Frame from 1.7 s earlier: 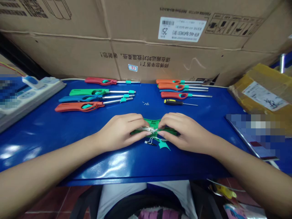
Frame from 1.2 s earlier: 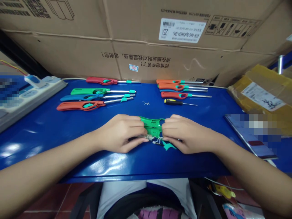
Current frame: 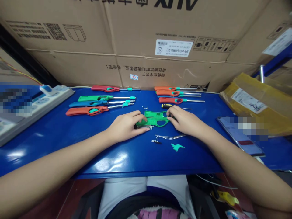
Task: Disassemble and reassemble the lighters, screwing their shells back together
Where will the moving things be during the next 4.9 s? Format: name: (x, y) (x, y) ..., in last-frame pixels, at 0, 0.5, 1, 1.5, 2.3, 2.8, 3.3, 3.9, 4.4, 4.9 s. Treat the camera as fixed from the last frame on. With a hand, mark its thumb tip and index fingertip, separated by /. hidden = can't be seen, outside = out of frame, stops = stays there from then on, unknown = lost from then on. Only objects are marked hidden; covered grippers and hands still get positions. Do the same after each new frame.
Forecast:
green lighter shell half: (157, 114) (158, 107) (150, 143) (152, 141) (153, 143) (152, 139) (152, 136) (152, 135) (152, 134) (151, 138)
teal plastic trigger: (177, 147) (177, 147) (176, 145) (176, 144) (169, 128) (168, 124) stops
metal nozzle tube with wires and igniter: (176, 137) (176, 137) (157, 132) (165, 130) (161, 129) (160, 126) (174, 129) (172, 124) (171, 126) (171, 129)
left hand: (149, 129)/(145, 122) (149, 126)/(144, 121) (149, 128)/(146, 119) (148, 150)/(148, 140) (146, 131)/(139, 137) (146, 145)/(140, 139) (145, 143)/(140, 137) (144, 141)/(141, 136) (143, 131)/(138, 136) (143, 126)/(137, 133)
right hand: (169, 118)/(168, 117) (166, 117)/(170, 119) (161, 152)/(163, 148) (179, 151)/(176, 146) (163, 130)/(166, 130) (162, 127)/(164, 126) (178, 129)/(177, 130) (171, 127)/(173, 127) (172, 130)/(175, 128) (175, 131)/(177, 131)

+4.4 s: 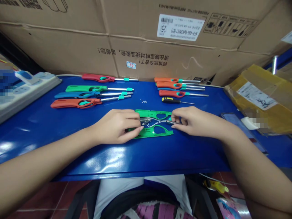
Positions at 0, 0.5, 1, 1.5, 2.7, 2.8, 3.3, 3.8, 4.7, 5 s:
teal plastic trigger: (170, 120) (170, 120) (170, 120) hidden (169, 121) (170, 121) (168, 118) (169, 116) (162, 121) (156, 127)
metal nozzle tube with wires and igniter: (172, 122) (172, 125) (170, 127) (165, 125) (171, 127) (171, 127) (170, 125) (152, 122) stops
clear gas tank: (144, 120) (144, 119) (145, 120) (142, 120) (141, 133) (141, 132) (147, 131) (140, 120) (145, 118) (145, 118)
left hand: (141, 128)/(136, 133) (140, 122)/(134, 129) (143, 140)/(138, 129) (146, 136)/(145, 131) (139, 136)/(144, 134) (137, 134)/(141, 132) (146, 135)/(148, 132) (140, 122)/(142, 119) (146, 135)/(147, 126) (152, 132)/(152, 125)
right hand: (173, 127)/(176, 125) (176, 128)/(178, 128) (172, 128)/(177, 129) (167, 122)/(167, 122) (176, 118)/(171, 118) (176, 119)/(172, 118) (168, 122)/(167, 117) (172, 119)/(170, 115) (163, 119)/(160, 120) (153, 122)/(158, 129)

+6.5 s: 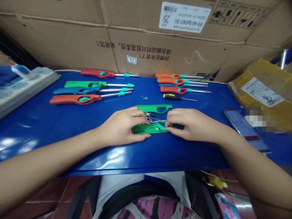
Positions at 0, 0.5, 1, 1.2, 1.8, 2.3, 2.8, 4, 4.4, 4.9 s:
metal nozzle tube with wires and igniter: (161, 121) (161, 121) (161, 121) (174, 122) (175, 126) (174, 127) (175, 128) (168, 128) (171, 128) (165, 131)
left hand: (149, 135)/(149, 126) (150, 135)/(149, 126) (147, 135)/(148, 126) (147, 134)/(148, 126) (147, 133)/(147, 126) (148, 134)/(148, 126) (147, 134)/(148, 126) (150, 129)/(149, 129) (150, 130)/(150, 129) (150, 132)/(151, 129)
right hand: (169, 129)/(168, 131) (167, 129)/(168, 132) (179, 122)/(175, 117) (179, 125)/(178, 124) (183, 129)/(181, 131) (180, 128)/(180, 131) (183, 127)/(183, 131) (165, 129)/(164, 131) (167, 132)/(166, 132) (162, 127)/(161, 128)

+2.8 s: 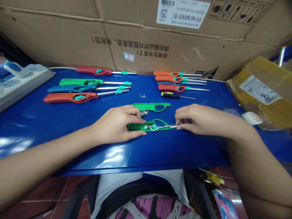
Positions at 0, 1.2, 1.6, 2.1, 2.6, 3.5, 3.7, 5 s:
green lighter shell half: (149, 127) (149, 129) (148, 130) (148, 131) (149, 131) (150, 133) (150, 133) (148, 134)
metal nozzle tube with wires and igniter: (173, 127) (166, 126) (169, 126) (162, 129) (157, 134) (156, 135) (156, 135) (165, 133)
left hand: (145, 132)/(146, 125) (147, 128)/(147, 127) (147, 128)/(148, 127) (148, 130)/(148, 127) (149, 137)/(150, 134) (149, 136)/(150, 133) (150, 135)/(150, 133) (149, 133)/(150, 129)
right hand: (181, 126)/(181, 129) (163, 128)/(162, 129) (164, 130)/(164, 131) (160, 125)/(159, 127) (158, 134)/(156, 129) (157, 135)/(155, 130) (158, 134)/(156, 129) (157, 130)/(153, 128)

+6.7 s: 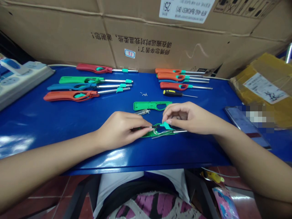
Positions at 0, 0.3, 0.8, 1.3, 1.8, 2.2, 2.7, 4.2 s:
teal plastic trigger: (167, 125) (165, 129) (162, 127) (161, 128) (161, 127) (160, 126) (160, 127) (161, 131)
metal nozzle tube with wires and igniter: (178, 131) (177, 132) (171, 130) (169, 131) (173, 130) (174, 130) (175, 130) (164, 135)
left hand: (151, 131)/(153, 129) (152, 131)/(153, 130) (153, 133)/(153, 131) (152, 131)/(152, 130) (151, 132)/(152, 130) (152, 131)/(152, 129) (152, 131)/(153, 130) (150, 140)/(153, 129)
right hand: (165, 123)/(164, 124) (164, 127)/(162, 126) (159, 126)/(161, 123) (159, 125)/(162, 124) (158, 126)/(161, 120) (163, 123)/(164, 120) (167, 133)/(163, 132) (166, 134)/(171, 138)

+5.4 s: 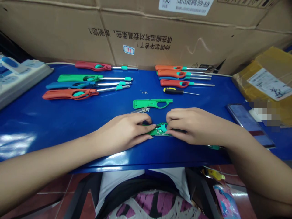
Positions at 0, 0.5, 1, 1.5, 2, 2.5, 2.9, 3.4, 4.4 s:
green lighter shell half: (153, 131) (152, 131) (153, 130) (151, 127) stops
teal plastic trigger: (162, 128) (160, 127) (154, 124) stops
metal nozzle tube with wires and igniter: (165, 133) (163, 132) (170, 132) (175, 128) (173, 126) (171, 125) (162, 126) stops
left hand: (151, 137)/(156, 129) (149, 136)/(157, 126) (149, 134)/(158, 126) (143, 131)/(156, 120) (144, 131)/(156, 122) (144, 131)/(156, 122) (145, 130)/(157, 121) (146, 131)/(157, 121) (147, 131)/(155, 123)
right hand: (169, 130)/(173, 134) (167, 130)/(171, 132) (163, 130)/(169, 129) (180, 129)/(181, 132) (176, 125)/(177, 127) (173, 124)/(179, 130) (164, 131)/(162, 127) (161, 127)/(160, 126) (158, 127)/(158, 128)

